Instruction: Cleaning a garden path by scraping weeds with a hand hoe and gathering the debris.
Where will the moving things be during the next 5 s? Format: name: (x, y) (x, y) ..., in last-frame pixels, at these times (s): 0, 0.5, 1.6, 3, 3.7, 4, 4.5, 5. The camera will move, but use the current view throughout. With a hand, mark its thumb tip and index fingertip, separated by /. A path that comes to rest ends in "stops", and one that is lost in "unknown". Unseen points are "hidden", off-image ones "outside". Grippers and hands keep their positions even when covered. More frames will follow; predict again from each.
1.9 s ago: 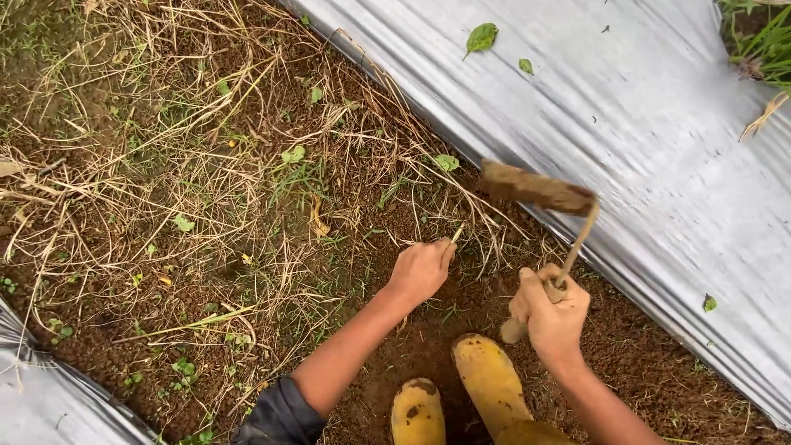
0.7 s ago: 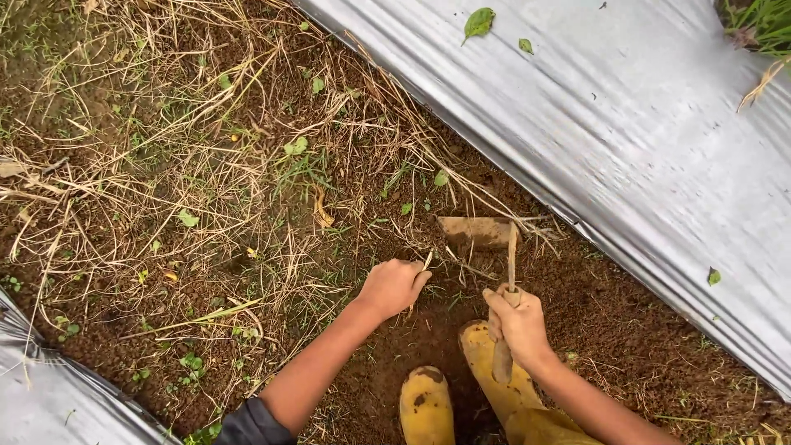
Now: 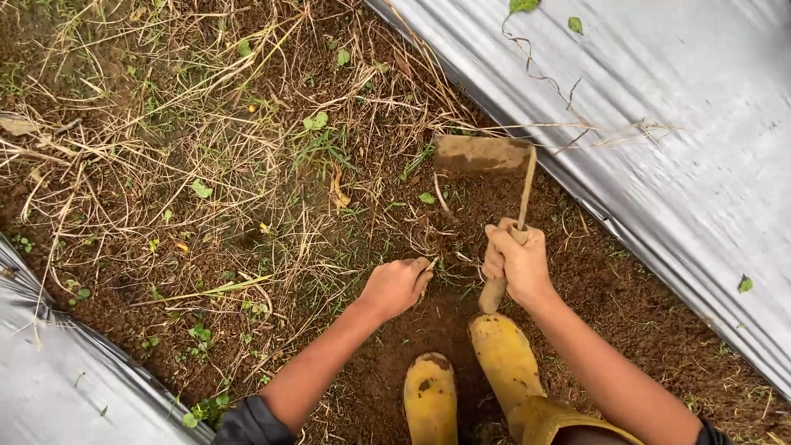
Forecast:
hand hoe with wooden handle: (526, 195) (546, 303) (499, 255) (455, 244) (463, 259) (463, 262) (494, 242) (485, 261)
small pale weed stem: (431, 266) (504, 310) hidden hidden hidden hidden hidden hidden
left hand: (430, 275)/(427, 273) (500, 316)/(493, 318) (489, 394)/(488, 365) (462, 332)/(454, 322) (444, 334)/(437, 323) (442, 338)/(437, 327) (438, 341)/(436, 331) (449, 338)/(448, 331)
right hand: (489, 230)/(499, 251) (541, 335)/(556, 353) (497, 286)/(517, 310) (466, 282)/(475, 292) (473, 297)/(479, 310) (473, 305)/(478, 317) (484, 278)/(487, 291) (493, 302)/(504, 314)

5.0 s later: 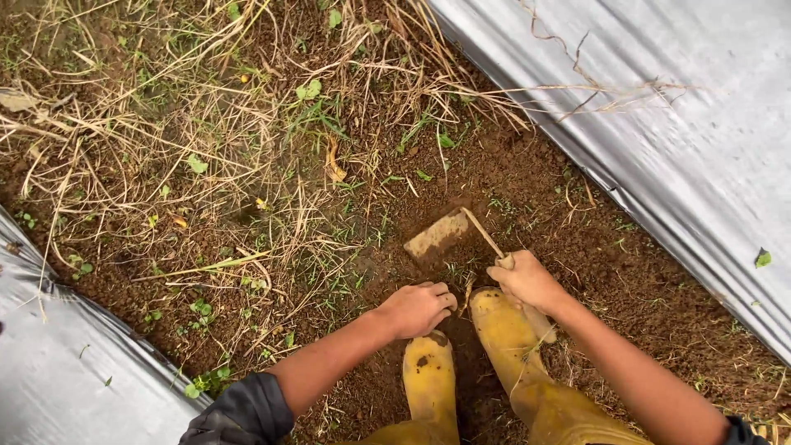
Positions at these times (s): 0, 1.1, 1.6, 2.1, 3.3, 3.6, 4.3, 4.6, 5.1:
hand hoe with wooden handle: (486, 235) (519, 213) (528, 219) (529, 224) (507, 241) (570, 274) (633, 238) (572, 227) (541, 238)
left hand: (448, 314)/(448, 307) (470, 311)/(478, 303) (469, 314)/(476, 306) (463, 314)/(470, 307) (463, 303)/(468, 296) (478, 297)/(490, 294) (494, 268)/(514, 267) (470, 284)/(484, 282) (470, 280)/(480, 279)
right hand: (494, 277)/(504, 289) (522, 252)/(534, 268) (539, 253)/(554, 271) (539, 265)/(556, 282) (520, 277)/(526, 292) (578, 312)/(591, 331) (585, 269)/(583, 292) (544, 260)/(544, 286) (527, 271)/(532, 299)

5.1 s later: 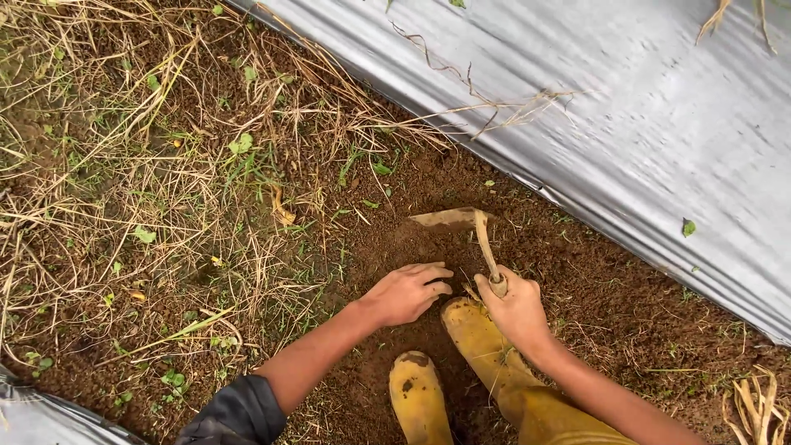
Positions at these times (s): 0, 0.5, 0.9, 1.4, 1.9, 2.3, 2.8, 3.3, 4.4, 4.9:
hand hoe with wooden handle: (486, 247) (499, 231) (501, 235) (480, 228) (502, 270) (551, 278) (538, 263) (560, 288) (596, 281) (478, 227)
left hand: (435, 297)/(444, 294) (437, 298)/(446, 295) (435, 295)/(444, 293) (442, 300)/(451, 298) (441, 315)/(452, 313) (461, 323)/(467, 318) (452, 310)/(464, 307) (468, 329)/(488, 331) (474, 336)/(489, 327) (361, 295)/(369, 267)
right hand: (478, 281)/(488, 308) (479, 267)/(496, 300) (483, 274)/(497, 304) (470, 266)/(487, 291) (504, 302)/(520, 319) (536, 307)/(546, 330) (528, 293)/(539, 318) (545, 318)/(555, 343) (571, 312)/(583, 336) (474, 259)/(487, 279)

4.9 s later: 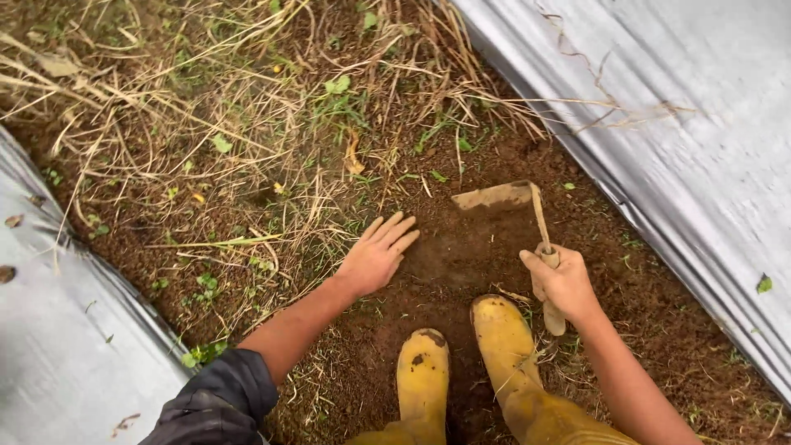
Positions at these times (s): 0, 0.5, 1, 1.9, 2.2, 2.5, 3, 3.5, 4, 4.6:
hand hoe with wooden handle: (541, 222) (524, 215) (524, 210) (497, 193) (502, 195) (507, 199) (506, 200) (594, 143) (493, 112) (491, 138)
bunch of dry grass stalks: (501, 108) (501, 108) (501, 108) (501, 108) (501, 108) (501, 108) (501, 108) (469, 117) (429, 143) (419, 153)
left hand: (402, 257)/(419, 232) (350, 303)/(362, 276) (369, 279)/(370, 259) (355, 291)/(362, 288) (329, 285)/(371, 295) (401, 160)/(403, 145) (441, 95)/(468, 62) (445, 99)/(459, 91) (422, 133)/(424, 140) (411, 135)/(416, 143)
right hand: (528, 253)/(536, 274) (508, 246)/(523, 269) (511, 243)/(516, 264) (501, 227)/(512, 235) (501, 224)/(519, 236) (502, 229)/(521, 243) (495, 229)/(519, 250) (542, 183)/(555, 209) (457, 141)/(455, 174) (459, 167)/(461, 188)

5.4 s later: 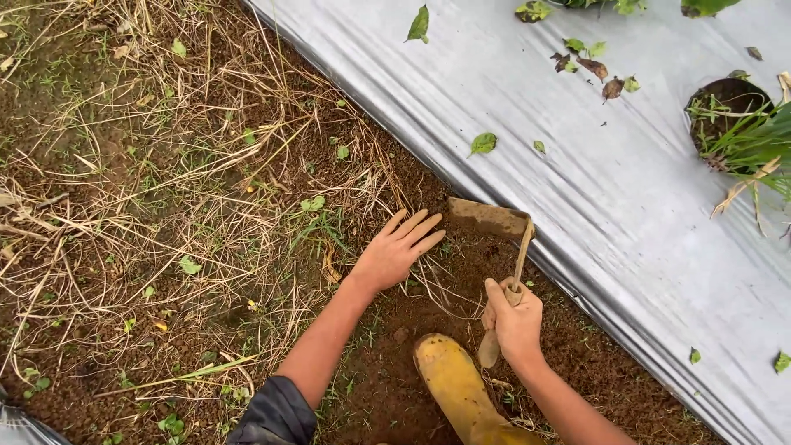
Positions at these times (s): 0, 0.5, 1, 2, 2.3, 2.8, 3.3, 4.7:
hand hoe with wooden handle: (523, 255) (518, 249) (479, 217) (461, 237) (465, 236) (492, 215) (423, 190) (401, 263)
bunch of dry grass stalks: (420, 260) (392, 273) (352, 278) (377, 235) (369, 168) (372, 174) (345, 182) (335, 271)
left hand: (403, 252)/(444, 231) (381, 260)/(402, 252) (337, 273)/(368, 260) (371, 256)/(385, 233) (390, 188)/(358, 159) (375, 187)/(356, 183) (342, 193)/(342, 184) (321, 282)/(306, 294)
right hand: (490, 282)/(492, 304) (481, 274)/(482, 297) (444, 243)/(454, 267) (438, 264)/(448, 274) (442, 264)/(453, 276) (455, 244)/(456, 258) (393, 221)/(399, 240) (378, 289)/(392, 302)

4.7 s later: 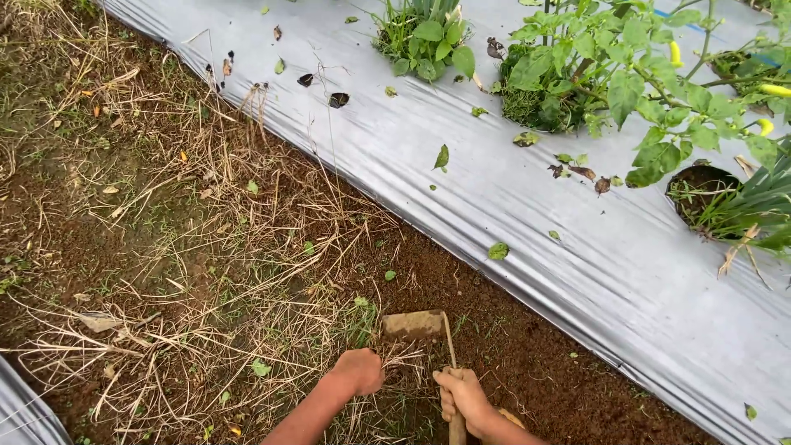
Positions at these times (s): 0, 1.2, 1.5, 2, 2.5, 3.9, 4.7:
hand hoe with wooden handle: (451, 347) (483, 305) (472, 323) (481, 292) (470, 287) (548, 292) (469, 332)
bunch of dry grass stalks: (393, 361) (379, 399) (363, 399) (340, 415) (357, 372) stops
left hand: (379, 373)/(366, 386) (371, 413)/(358, 409) (357, 412)/(335, 423) (332, 437)/outside (349, 372)/(333, 358) (420, 372)/(413, 364) (394, 321)/(386, 306)
right hand: (433, 374)/(449, 386) (457, 331)/(468, 347) (450, 354)/(459, 366) (451, 319)/(461, 338) (446, 318)/(453, 332) (503, 313)/(512, 337) (452, 361)/(468, 376)

